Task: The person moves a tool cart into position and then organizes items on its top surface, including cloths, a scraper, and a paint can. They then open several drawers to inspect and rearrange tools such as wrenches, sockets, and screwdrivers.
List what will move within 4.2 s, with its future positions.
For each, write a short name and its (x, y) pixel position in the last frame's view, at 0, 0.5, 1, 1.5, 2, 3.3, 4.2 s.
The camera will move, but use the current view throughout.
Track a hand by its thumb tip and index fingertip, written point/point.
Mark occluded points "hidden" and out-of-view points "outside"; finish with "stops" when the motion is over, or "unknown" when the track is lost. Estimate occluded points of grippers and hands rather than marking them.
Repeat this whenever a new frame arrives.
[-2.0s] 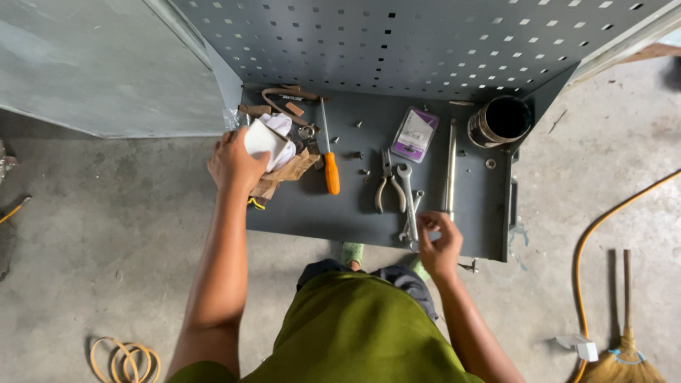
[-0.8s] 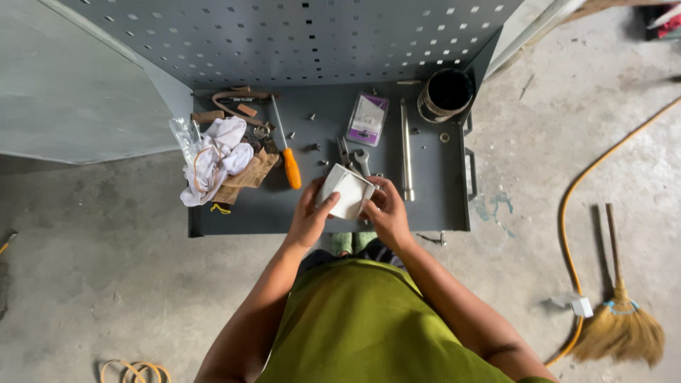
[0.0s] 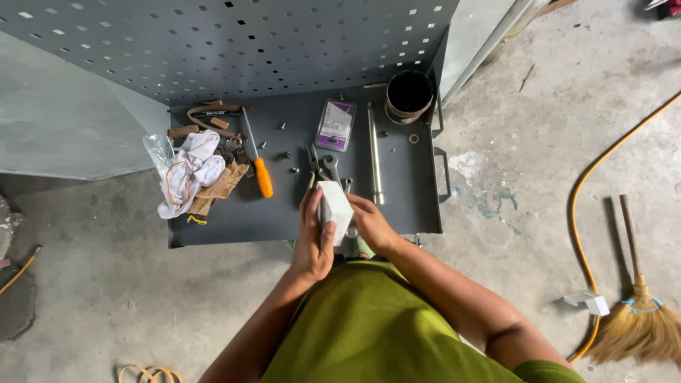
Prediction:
small white cardboard box: (334, 211) (321, 219) (309, 211) (310, 205) (300, 217) (239, 223) (278, 220)
short dark bolt: (285, 155) (285, 155) (285, 155) (285, 155) (285, 155) hidden (259, 215)
left hand: (328, 223)/(315, 188) (316, 231)/(300, 198) (280, 213)/(295, 193) (276, 201)/(299, 181) (280, 213)/(289, 196) (210, 224)/(233, 208) (245, 209)/(271, 200)
right hand: (344, 202)/(330, 199) (328, 204)/(317, 198) (331, 198)/(331, 202) (335, 196)/(335, 202) (306, 216)/(301, 192) (289, 171)/(283, 153) (260, 226)/(264, 216)

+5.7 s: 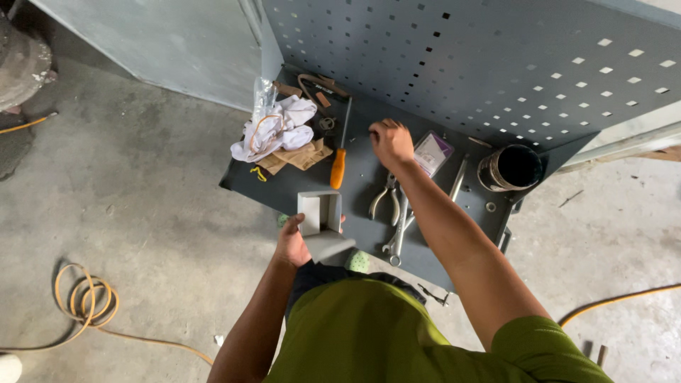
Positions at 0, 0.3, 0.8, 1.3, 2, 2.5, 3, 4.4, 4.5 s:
small white cardboard box: (320, 216) (326, 210) (343, 214) (364, 215) (353, 217) (367, 208) (382, 218) (363, 217) (351, 213)
purple plastic case: (433, 153) (433, 153) (433, 153) (427, 156) (386, 142) stops
left hand: (301, 216)/(330, 204) (320, 218)/(329, 204) (339, 222)/(334, 196) (356, 233)/(343, 192) (340, 230)/(329, 198) (351, 224)/(343, 192) (362, 230)/(359, 200) (346, 230)/(340, 202) (335, 227)/(328, 200)
right hand: (371, 132)/(368, 126) (354, 142)/(354, 138) (350, 202)/(349, 195) (422, 155)/(435, 138) (443, 141)/(441, 134) (442, 185)/(445, 178) (431, 211)/(435, 202) (433, 221)/(435, 214) (422, 228)/(426, 221)

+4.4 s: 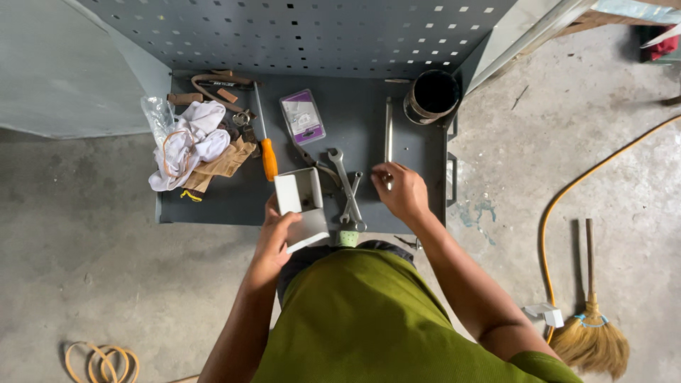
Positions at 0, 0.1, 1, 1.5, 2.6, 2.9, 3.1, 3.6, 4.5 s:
small white cardboard box: (300, 200) (286, 201) (323, 190) (376, 94) (389, 99) stops
purple plastic case: (302, 116) (302, 116) (302, 116) (302, 116) (327, 102) (353, 107) stops
long steel socket wrench: (388, 138) (388, 138) (388, 138) (405, 156) (394, 158) (403, 173) stops
left hand: (297, 216)/(283, 191) (285, 217)/(271, 193) (312, 190)/(310, 179) (364, 92)/(348, 91) (338, 125)/(314, 95) (332, 127)/(318, 104) (248, 192)/(241, 189) (207, 261)/(210, 256) (214, 291)/(219, 288)
right hand: (374, 176)/(374, 169) (367, 186)/(370, 177) (345, 190)/(354, 162) (391, 196)/(408, 163) (398, 196)/(403, 174) (415, 227)/(426, 213) (433, 240)/(436, 237) (399, 222)/(362, 208) (437, 213)/(444, 214)

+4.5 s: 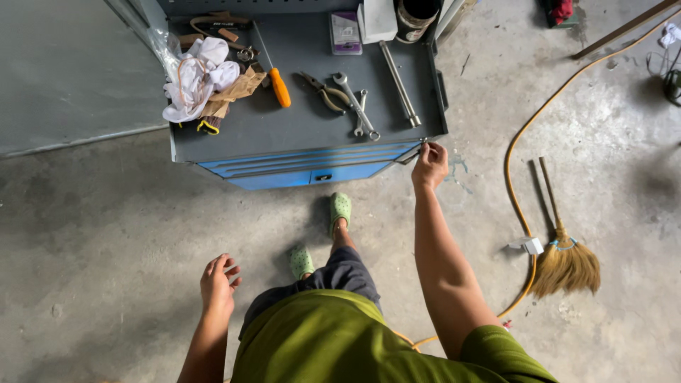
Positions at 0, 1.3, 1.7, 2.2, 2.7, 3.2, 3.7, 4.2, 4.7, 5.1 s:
blue-fronted tool drawer: (309, 155) (309, 155) (309, 155) (309, 155) (309, 155) (310, 159) (312, 160) (320, 199) (327, 210) (332, 208)
orange case with clear lid: hidden hidden hidden hidden hidden hidden hidden (246, 183) (246, 183) (240, 204)
left hand: (223, 256)/(226, 255) (221, 160)/(251, 157) (224, 156)/(262, 155) (221, 157)/(260, 154) (220, 161)/(257, 155) (217, 160)/(260, 148) (220, 171)/(262, 165) (229, 248)/(264, 251) (214, 276)/(197, 289) (256, 221)/(241, 185)
right hand: (427, 137)/(432, 139) (424, 166)/(445, 158) (422, 137)/(430, 137) (424, 143)/(430, 142) (415, 162)/(426, 155) (431, 134)/(423, 137) (435, 151)/(435, 152) (443, 211)/(449, 212) (439, 239)/(445, 240) (439, 238)/(445, 237)

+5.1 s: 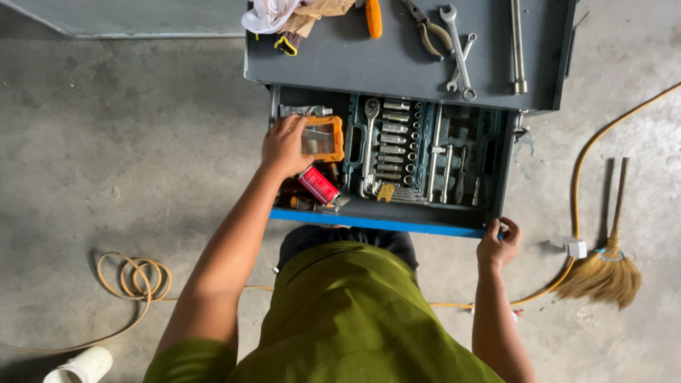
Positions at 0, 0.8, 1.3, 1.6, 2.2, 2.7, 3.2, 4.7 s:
orange case with clear lid: (317, 139) (312, 115) (309, 121) stops
red spray can: (318, 184) (318, 184) (318, 184) (318, 188) (323, 80) (322, 32) stops
left hand: (312, 156)/(304, 115) (304, 142)/(302, 95) (296, 144)/(303, 100) (300, 188)/(314, 167) (332, 89)/(316, 59) (334, 49)/(311, 18) (283, 163)/(271, 143) (298, 203)/(303, 193)
right hand: (495, 218)/(502, 219) (492, 220)/(501, 218) (494, 218)/(504, 216) (494, 218)/(503, 215) (494, 215)/(501, 214) (484, 215)/(502, 211) (387, 205)/(386, 181) (400, 197)/(412, 178)

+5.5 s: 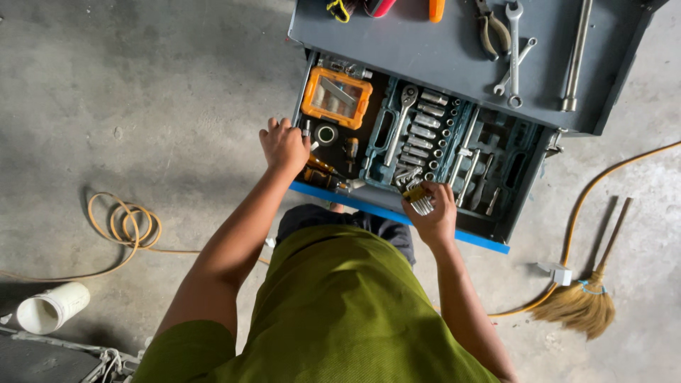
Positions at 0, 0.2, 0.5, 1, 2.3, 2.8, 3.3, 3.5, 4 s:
hex key set in yellow holder: (417, 195) (421, 193) (439, 195) (427, 212) (350, 155) (346, 168) (353, 178) (354, 185) (383, 198)
left hand: (305, 139)/(297, 138) (306, 136)/(302, 128) (342, 155)/(357, 144) (344, 162)/(352, 157) (303, 162)/(299, 146) (333, 168)/(328, 138) (345, 172)/(340, 149) (345, 180)/(339, 161) (377, 196)/(360, 184)
right hand: (406, 201)/(423, 184) (409, 200)/(427, 183) (427, 205)/(443, 185) (427, 226)/(429, 203) (340, 164)/(359, 151) (358, 186)/(363, 179) (371, 202)/(374, 190) (372, 201)/(375, 193) (406, 206)/(410, 204)

